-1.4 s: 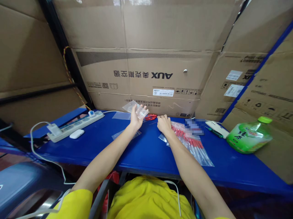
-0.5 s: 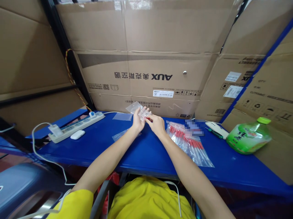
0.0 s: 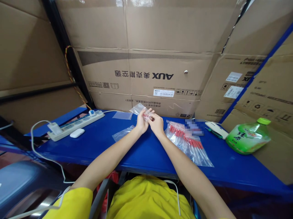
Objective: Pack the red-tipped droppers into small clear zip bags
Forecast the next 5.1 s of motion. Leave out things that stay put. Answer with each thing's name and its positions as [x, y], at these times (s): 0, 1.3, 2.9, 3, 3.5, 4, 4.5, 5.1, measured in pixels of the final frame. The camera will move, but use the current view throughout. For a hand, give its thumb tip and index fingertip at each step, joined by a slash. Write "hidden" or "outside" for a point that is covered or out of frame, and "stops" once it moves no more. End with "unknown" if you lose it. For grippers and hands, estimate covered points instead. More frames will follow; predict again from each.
small clear zip bag: [141, 112] [132, 114] [141, 116] [142, 116] [144, 116] [139, 117] [133, 112] [131, 114]
left hand: [147, 109]/[149, 108] [131, 107]/[134, 108] [145, 113]/[148, 112] [145, 113]/[148, 112] [146, 115]/[150, 113] [140, 112]/[138, 111] [135, 109]/[137, 107] [132, 108]/[135, 107]
right hand: [147, 117]/[147, 120] [155, 121]/[153, 121] [148, 121]/[146, 119] [148, 121]/[146, 119] [152, 117]/[153, 117] [154, 122]/[156, 114] [156, 121]/[155, 117] [154, 120]/[154, 118]

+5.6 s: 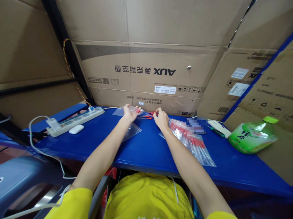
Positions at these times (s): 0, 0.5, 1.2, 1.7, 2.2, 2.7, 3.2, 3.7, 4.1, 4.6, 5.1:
small clear zip bag: [132, 111] [133, 109] [131, 109] [141, 108] [138, 112] [136, 111] [132, 109] [135, 108] [140, 109] [133, 107] [130, 106]
red-tipped dropper: [150, 113] [142, 111] hidden hidden hidden hidden hidden hidden hidden hidden hidden
red-tipped dropper: hidden hidden hidden hidden [151, 114] [150, 114] [147, 110] [143, 112] [144, 112] hidden hidden
left hand: [131, 104]/[134, 104] [130, 104]/[135, 102] [127, 105]/[133, 102] [142, 106]/[149, 102] [136, 106]/[139, 105] [133, 106]/[135, 104] [127, 106]/[132, 102] [133, 105]/[138, 100] [141, 106]/[148, 103] [132, 105]/[136, 101] [128, 104]/[130, 100]
right hand: [155, 113]/[155, 113] [147, 114]/[148, 113] [151, 112]/[154, 111] [149, 113]/[148, 112] [155, 115]/[154, 114] [157, 115]/[156, 114] [155, 112]/[153, 111] [147, 114]/[146, 113] [148, 113]/[146, 115] [152, 118]/[150, 113] [152, 115]/[150, 115]

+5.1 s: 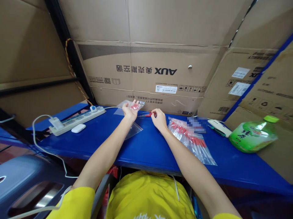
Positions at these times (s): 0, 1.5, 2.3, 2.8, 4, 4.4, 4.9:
small clear zip bag: [131, 106] [139, 106] [143, 107] [154, 109] [151, 116] stops
red-tipped dropper: [146, 114] [143, 109] hidden hidden hidden hidden hidden
left hand: [129, 103]/[131, 100] [141, 104]/[147, 99] [142, 103]/[149, 100] [142, 101]/[145, 103] [153, 105]/[152, 107] stops
right hand: [153, 114]/[151, 114] [145, 112]/[144, 111] [153, 112]/[152, 107] [162, 103]/[163, 106] [154, 107]/[154, 110] stops

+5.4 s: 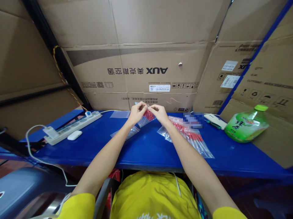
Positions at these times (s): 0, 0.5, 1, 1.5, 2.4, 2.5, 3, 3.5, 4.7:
small clear zip bag: [146, 116] [145, 116] [145, 116] [146, 113] [147, 113] [145, 113] [153, 118] [156, 132] [156, 132]
small clear zip bag: [126, 133] [126, 133] [126, 133] [126, 133] [126, 133] [126, 133] [126, 133] [126, 132] [140, 115]
left hand: [148, 106]/[146, 109] [148, 106]/[146, 108] [149, 107]/[148, 109] [147, 106]/[146, 108] [144, 102]/[144, 106] [145, 103]/[144, 106] [142, 104]/[144, 105] [132, 129]/[131, 124] [144, 109]/[140, 111]
right hand: [147, 108]/[148, 111] [147, 108]/[149, 111] [148, 108]/[150, 111] [149, 107]/[150, 110] [151, 105]/[153, 108] [150, 106]/[152, 109] [156, 109]/[159, 111] [168, 115]/[168, 111] [146, 113]/[146, 115]

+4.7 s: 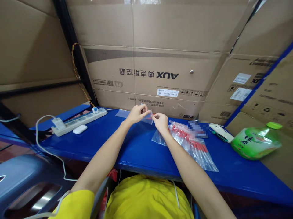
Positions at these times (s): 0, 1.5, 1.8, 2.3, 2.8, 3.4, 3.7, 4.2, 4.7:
small clear zip bag: [146, 117] [159, 108] [141, 107] [127, 107] [127, 108] [132, 109] [140, 110] [136, 113] [132, 111]
left hand: [150, 112]/[146, 113] [153, 108]/[153, 118] [146, 104]/[148, 102] [128, 101]/[130, 102] [127, 101]/[130, 102] [131, 103]/[136, 103] [142, 105]/[145, 105] [135, 107]/[137, 109] [132, 105]/[133, 106]
right hand: [151, 116]/[151, 118] [161, 112]/[162, 111] [148, 113]/[149, 113] [156, 119]/[152, 114] [155, 116]/[153, 117] [150, 112]/[150, 113] [152, 113]/[150, 114] [157, 116]/[155, 113] [158, 120]/[157, 120]

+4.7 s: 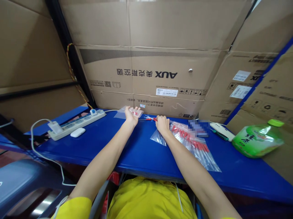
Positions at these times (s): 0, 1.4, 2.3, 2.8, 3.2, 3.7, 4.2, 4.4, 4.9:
small clear zip bag: [131, 112] [138, 111] [125, 110] [139, 111] [141, 111] [135, 110] [128, 110] [129, 110] [127, 108]
red-tipped dropper: [151, 117] [145, 115] hidden hidden hidden hidden hidden hidden hidden
red-tipped dropper: hidden hidden [151, 111] [143, 115] [143, 114] hidden hidden hidden hidden
left hand: [131, 106]/[132, 107] [141, 108]/[143, 108] [125, 105]/[127, 103] [141, 108]/[142, 107] [144, 109]/[145, 107] [136, 107]/[137, 107] [129, 106]/[129, 106] [129, 105]/[130, 105] [127, 104]/[128, 103]
right hand: [158, 120]/[157, 120] [147, 116]/[144, 117] [158, 113]/[155, 113] [148, 117]/[147, 116] [149, 117]/[146, 117] [151, 117]/[150, 112] [149, 122]/[149, 119] [149, 123]/[148, 119] [153, 118]/[150, 118]

